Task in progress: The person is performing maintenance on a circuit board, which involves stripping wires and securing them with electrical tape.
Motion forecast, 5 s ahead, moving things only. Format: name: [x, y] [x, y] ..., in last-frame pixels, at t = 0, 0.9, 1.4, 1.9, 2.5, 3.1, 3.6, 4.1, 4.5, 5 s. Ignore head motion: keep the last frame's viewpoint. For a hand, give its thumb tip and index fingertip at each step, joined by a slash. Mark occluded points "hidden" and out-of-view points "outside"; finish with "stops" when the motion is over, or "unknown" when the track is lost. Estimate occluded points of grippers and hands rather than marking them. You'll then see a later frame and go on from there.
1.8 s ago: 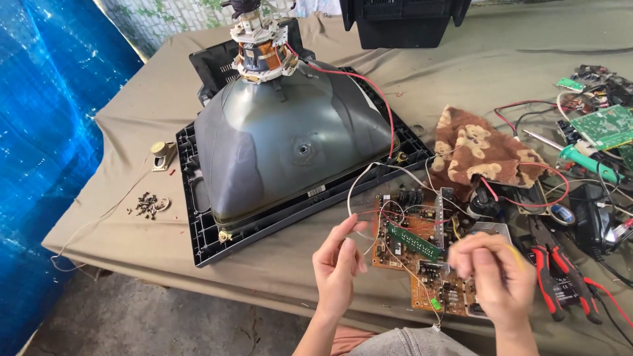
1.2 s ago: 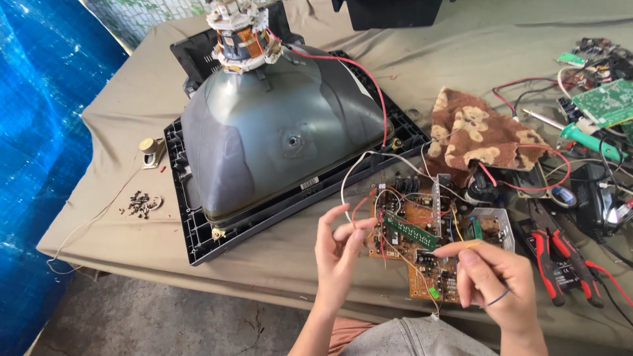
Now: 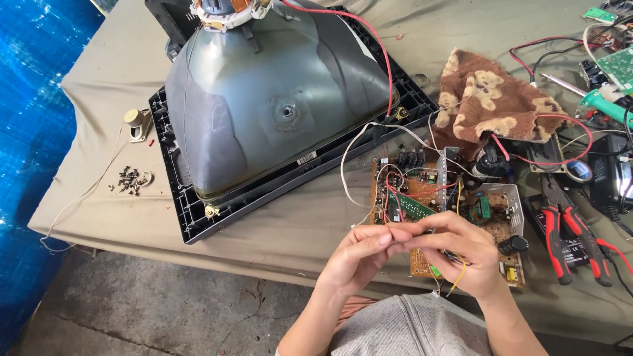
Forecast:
red and orange wires: [386, 213] [388, 199] [397, 217] [449, 251] [430, 223] [457, 216] [461, 214] [464, 214] [489, 219] [490, 227]
yellow and blue wires: [459, 206] [468, 193] [509, 228] [413, 210] stops
left hand: [390, 240]/[407, 236] [386, 231]/[398, 228] [392, 244]/[401, 251] [432, 307]/[436, 314] [392, 258]/[395, 249] [397, 246]/[399, 239] [405, 247]/[401, 239] [405, 255]/[404, 252] [420, 261]/[419, 255] [420, 260]/[416, 254]
right hand: [420, 244]/[411, 242] [435, 228]/[428, 227] [625, 216]/[591, 196] [556, 258]/[546, 261] [433, 254]/[416, 240] [425, 249]/[415, 235] [426, 246]/[418, 232] [430, 250]/[420, 238] [436, 261]/[432, 251] [432, 265]/[427, 251]

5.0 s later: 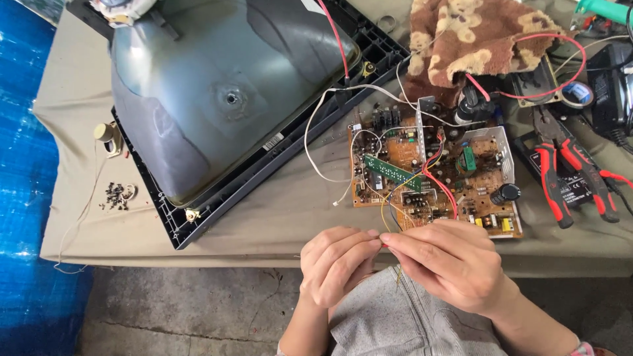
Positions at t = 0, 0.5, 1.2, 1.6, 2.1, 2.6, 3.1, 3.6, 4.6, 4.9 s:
red and orange wires: [450, 199] [424, 186] [424, 182] [444, 181] [419, 189] [417, 193] [417, 192] [406, 191] [397, 198] [416, 195]
left hand: [377, 248]/[374, 242] [370, 264]/[378, 251] [373, 277]/[378, 256] [369, 244]/[374, 243] [353, 265]/[364, 248] [361, 253]/[376, 275] [388, 254]/[394, 242] [380, 258]/[377, 244] [367, 264]/[370, 260] [374, 250]/[366, 245]
right hand: [392, 249]/[386, 236] [391, 254]/[386, 251] [387, 256]/[389, 255] [382, 249]/[385, 239] [385, 252]/[384, 255] [390, 261]/[393, 267] [396, 254]/[394, 257] [391, 257]/[391, 259] [381, 257]/[379, 259] [382, 247]/[384, 251]

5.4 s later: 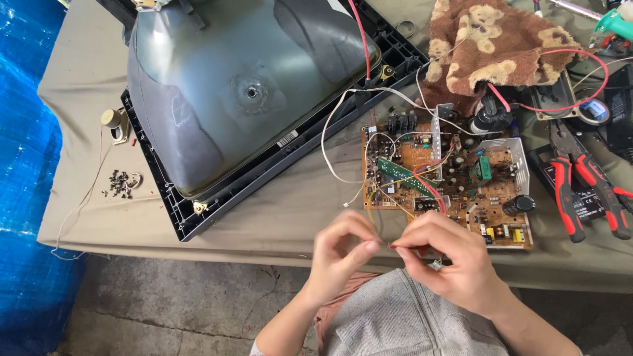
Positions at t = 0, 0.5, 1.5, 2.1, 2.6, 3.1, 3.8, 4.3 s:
red and orange wires: [437, 199] [424, 200] [426, 202] [440, 199] [415, 201] [433, 200] [427, 199] [426, 200]
left hand: [377, 244]/[374, 244] [376, 254]/[391, 251] [371, 270]/[385, 261] [387, 251]/[369, 231] [369, 267]/[391, 261] [386, 247]/[362, 229] [375, 264]/[354, 239] [375, 268]/[352, 238]
right hand: [399, 249]/[400, 248] [401, 258]/[403, 263] [402, 259]/[401, 262] [399, 254]/[400, 249] [405, 254]/[408, 265] [396, 252]/[402, 250] [398, 260]/[403, 262] [397, 266]/[396, 263]

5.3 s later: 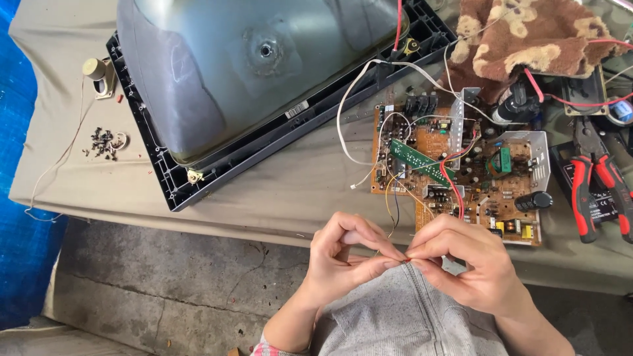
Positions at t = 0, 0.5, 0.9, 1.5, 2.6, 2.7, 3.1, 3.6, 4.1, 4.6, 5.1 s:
black electrical tape roll: [620, 112] [620, 112] [620, 112] [620, 112] [620, 112] [620, 112] [620, 112] [632, 102] [576, 189] [430, 267] [432, 257]
red and orange wires: [457, 196] [457, 177] [444, 189] [455, 181] [475, 187] [482, 191] [505, 220] [459, 219] [408, 205] stops
left hand: [394, 264]/[369, 241] [391, 239]/[382, 203] [427, 262]/[426, 234] [415, 247]/[419, 233] [439, 246]/[439, 235] [442, 253]/[440, 243] [424, 252]/[421, 253] [415, 238]/[416, 241] [326, 192]/[327, 176] [411, 324]/[402, 263] [401, 287]/[410, 287]
right hand: [415, 259]/[412, 258] [414, 242]/[412, 232] [428, 255]/[421, 247] [440, 244]/[435, 237] [455, 248]/[453, 241] [458, 252]/[452, 247] outside/[629, 149] outside/[629, 114] [619, 206]/[601, 179] [439, 284]/[441, 273] [452, 306]/[429, 270]

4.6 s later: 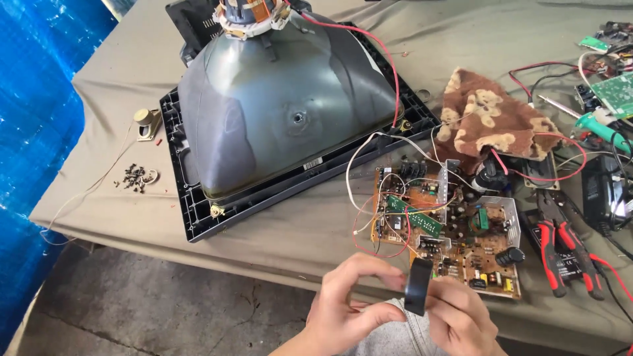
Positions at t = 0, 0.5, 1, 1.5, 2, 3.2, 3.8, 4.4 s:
black electrical tape roll: [418, 286] [420, 276] [409, 278] [411, 273] [419, 276] [411, 284] stops
left hand: [403, 319]/[397, 275] [395, 302]/[403, 302] [406, 307]/[404, 248] [410, 291]/[395, 257] [416, 303]/[406, 251] [406, 312]/[404, 251] [413, 305]/[405, 266] [410, 319]/[400, 252]
right hand: [427, 310]/[428, 300] [435, 312]/[418, 289] [423, 294]/[415, 286] [416, 298]/[407, 284] [426, 300]/[410, 287] [430, 306]/[406, 297] [425, 308]/[410, 295] [422, 311]/[407, 298]

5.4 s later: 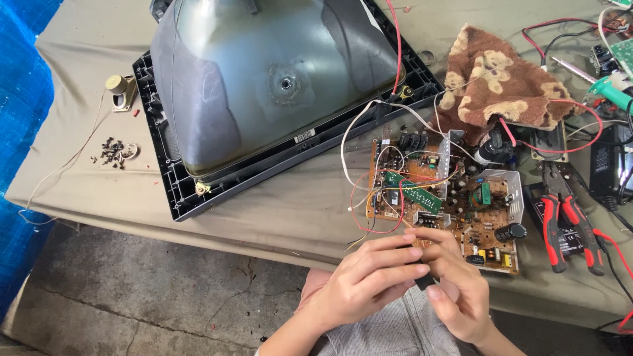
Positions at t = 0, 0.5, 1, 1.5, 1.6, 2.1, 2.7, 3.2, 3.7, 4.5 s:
black electrical tape roll: [421, 275] [424, 272] [424, 268] [424, 267] [424, 269] [416, 262] stops
left hand: [413, 281]/[421, 267] [418, 280]/[425, 264] [425, 278]/[425, 260] [425, 280]/[425, 260] [425, 279]/[427, 263] [416, 267]/[417, 258] stops
right hand: [431, 286]/[413, 282] [434, 275]/[404, 252] [434, 273]/[408, 252] [436, 272]/[421, 276] [437, 271]/[425, 285] [433, 276]/[421, 283] [427, 274]/[429, 284] [432, 269]/[438, 285] [434, 270]/[428, 286] [431, 273]/[435, 283]

